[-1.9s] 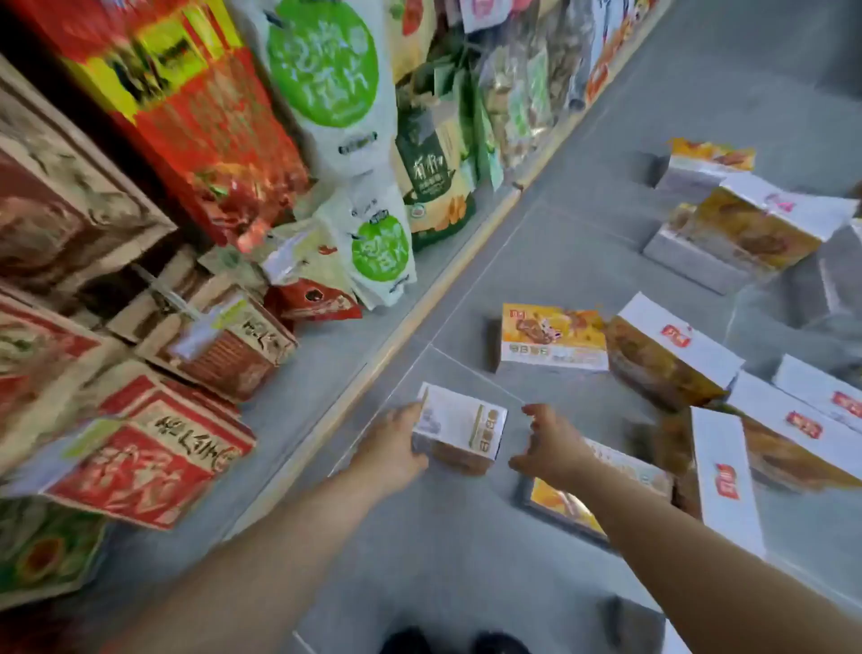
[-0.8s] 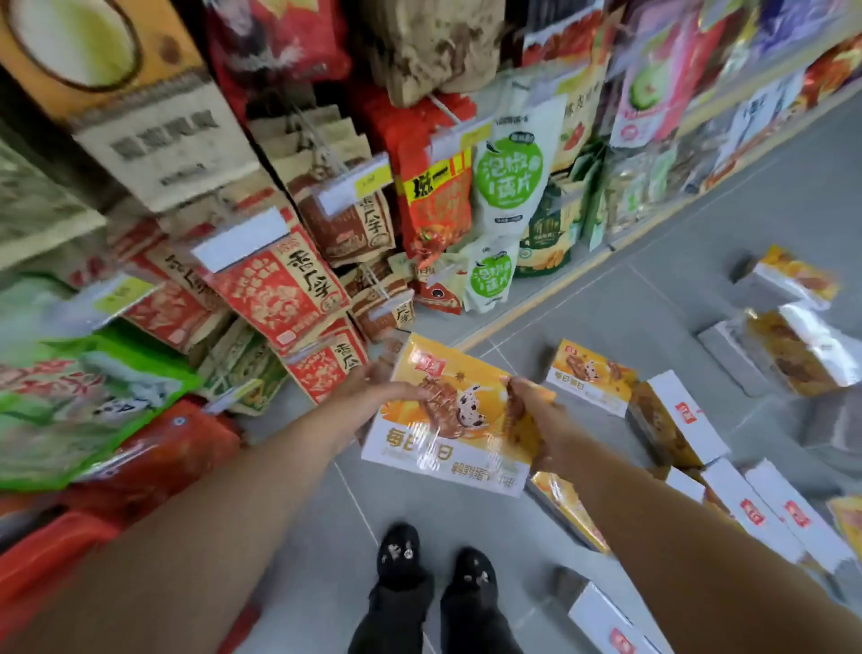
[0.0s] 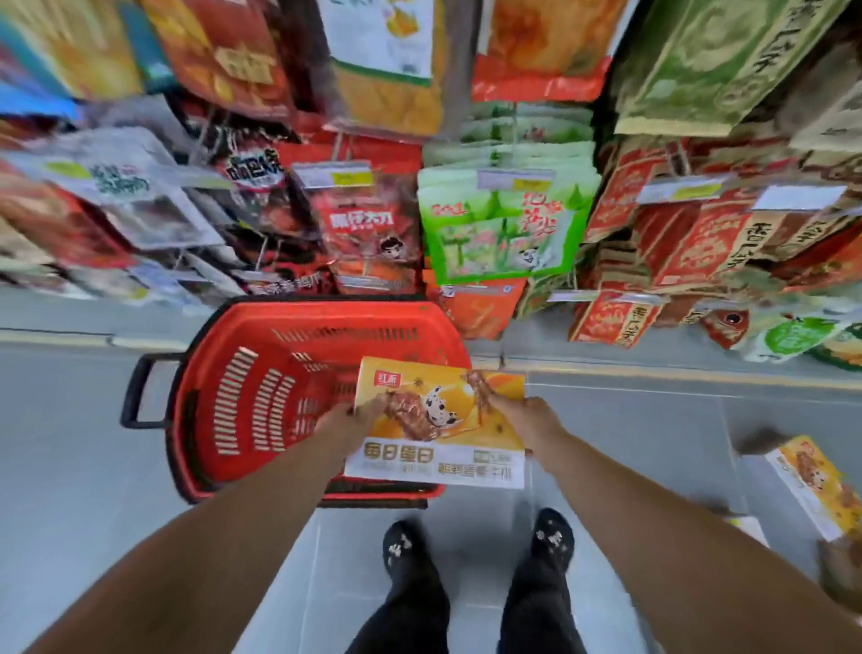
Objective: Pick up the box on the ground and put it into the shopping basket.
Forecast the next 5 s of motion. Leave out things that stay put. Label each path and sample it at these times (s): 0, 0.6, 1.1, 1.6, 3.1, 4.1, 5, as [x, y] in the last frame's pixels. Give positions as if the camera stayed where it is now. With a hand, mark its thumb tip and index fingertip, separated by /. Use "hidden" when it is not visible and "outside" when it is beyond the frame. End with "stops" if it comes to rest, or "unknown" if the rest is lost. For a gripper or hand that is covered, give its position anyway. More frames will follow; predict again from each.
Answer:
yellow and white snack box: [438, 422] [335, 389] [361, 388] [384, 379] stops
left hand: [385, 392]/[362, 409] [284, 378]/[267, 392] [319, 381]/[314, 393] [346, 389]/[342, 389] outside outside outside
right hand: [478, 386]/[498, 412] [369, 351]/[401, 362] [395, 386]/[405, 391] [413, 387]/[422, 388] outside outside outside

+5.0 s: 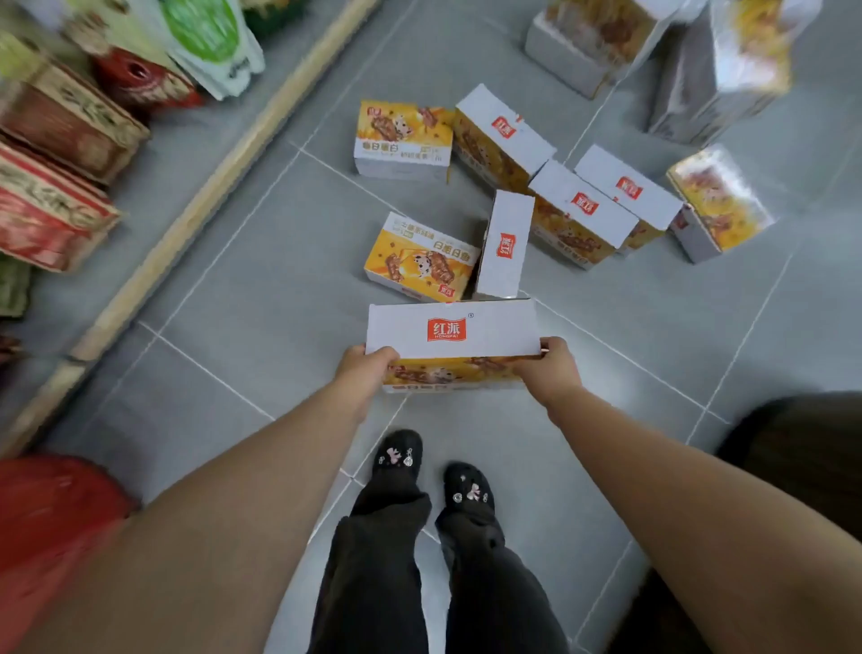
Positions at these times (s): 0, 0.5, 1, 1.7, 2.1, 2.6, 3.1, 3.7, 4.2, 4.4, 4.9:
yellow and white snack box: [453, 342] outside outside outside outside outside outside outside stops
left hand: [399, 354]/[394, 351] outside outside outside outside outside outside outside unknown
right hand: [511, 358]/[531, 343] outside/[50, 386] outside outside outside outside/[27, 536] [8, 525]/[35, 495] outside unknown

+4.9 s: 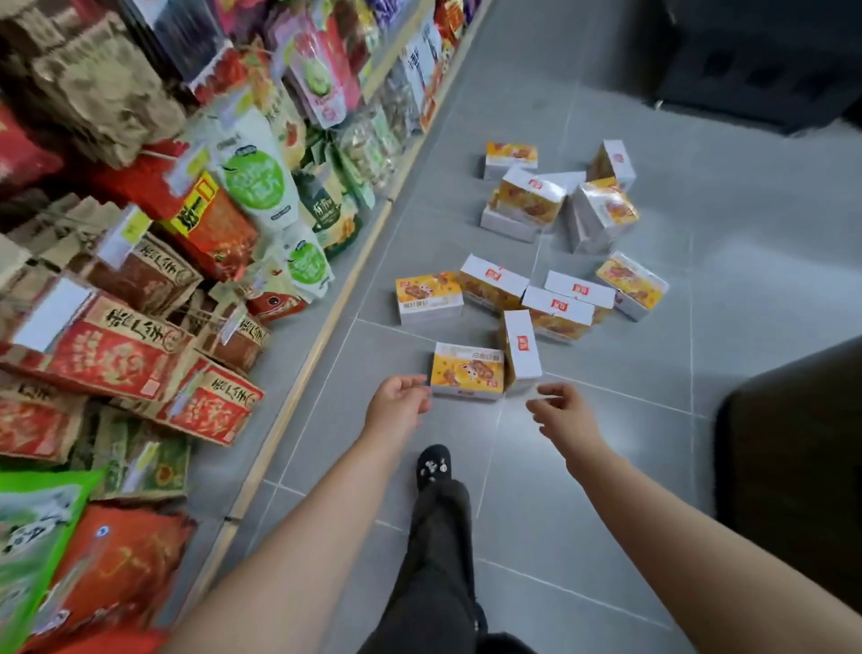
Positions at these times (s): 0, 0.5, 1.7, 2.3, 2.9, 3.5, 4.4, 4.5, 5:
yellow and white snack box: [520, 349] [520, 349] [528, 337] [483, 261] [360, 411] outside outside outside outside
left hand: [421, 390]/[425, 382] [484, 309]/[487, 306] [508, 322]/[509, 307] [442, 251]/[431, 242] [321, 479]/[278, 484] outside outside outside outside
right hand: [528, 405]/[536, 394] [547, 344]/[560, 343] [533, 353]/[554, 337] [516, 276]/[524, 240] [419, 381]/[342, 337] outside outside outside outside

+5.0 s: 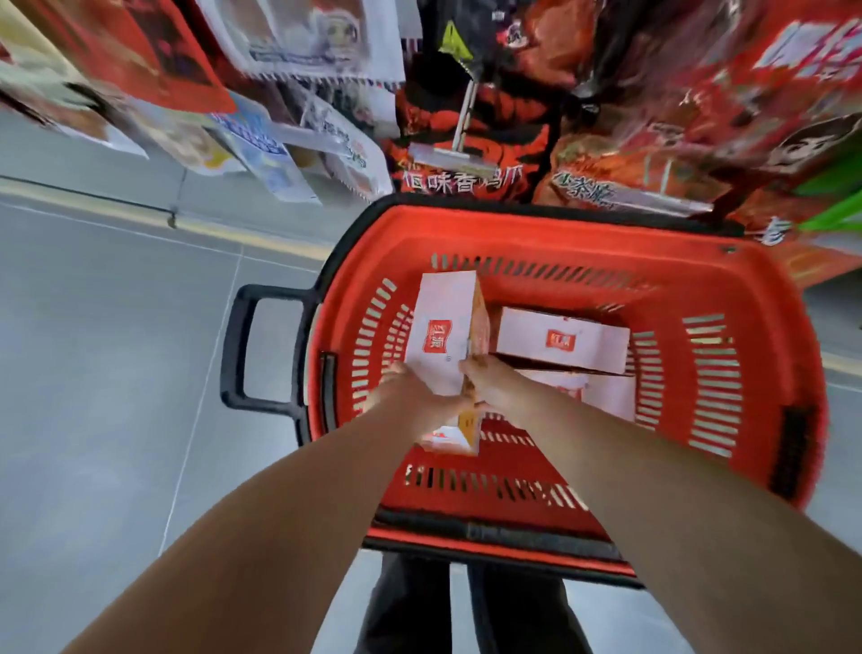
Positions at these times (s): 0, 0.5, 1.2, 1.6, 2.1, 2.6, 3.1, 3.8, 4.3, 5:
yellow and white snack box: [447, 353] [467, 362] [481, 363] stops
left hand: [482, 398]/[395, 364] [470, 400]/[456, 377] [636, 360]/[638, 318] unknown
right hand: [462, 362]/[459, 366] [479, 387]/[476, 381] [711, 439]/[708, 427] unknown

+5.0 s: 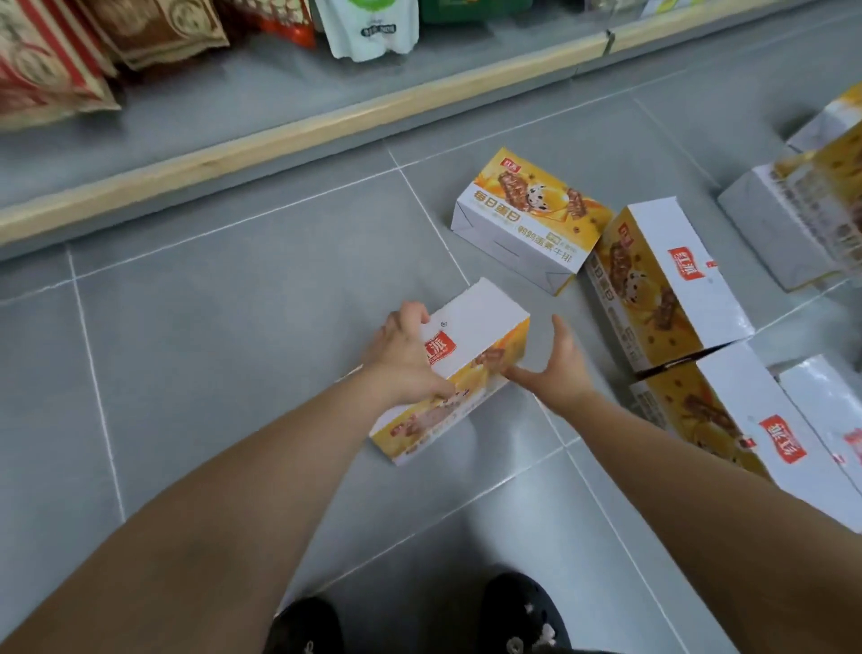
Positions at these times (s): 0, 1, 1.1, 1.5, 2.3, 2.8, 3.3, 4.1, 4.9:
yellow and white snack box: [448, 369] hidden hidden hidden hidden hidden outside outside outside

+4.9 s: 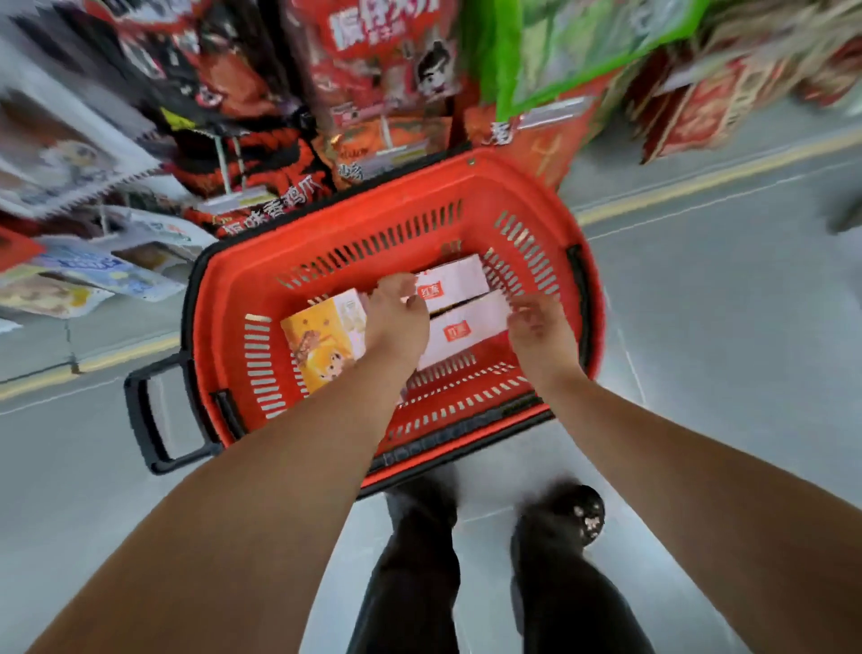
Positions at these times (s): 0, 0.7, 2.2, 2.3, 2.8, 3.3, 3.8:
left hand: [410, 297]/[412, 278] outside outside outside outside outside outside
right hand: [511, 318]/[510, 303] outside outside outside outside outside outside

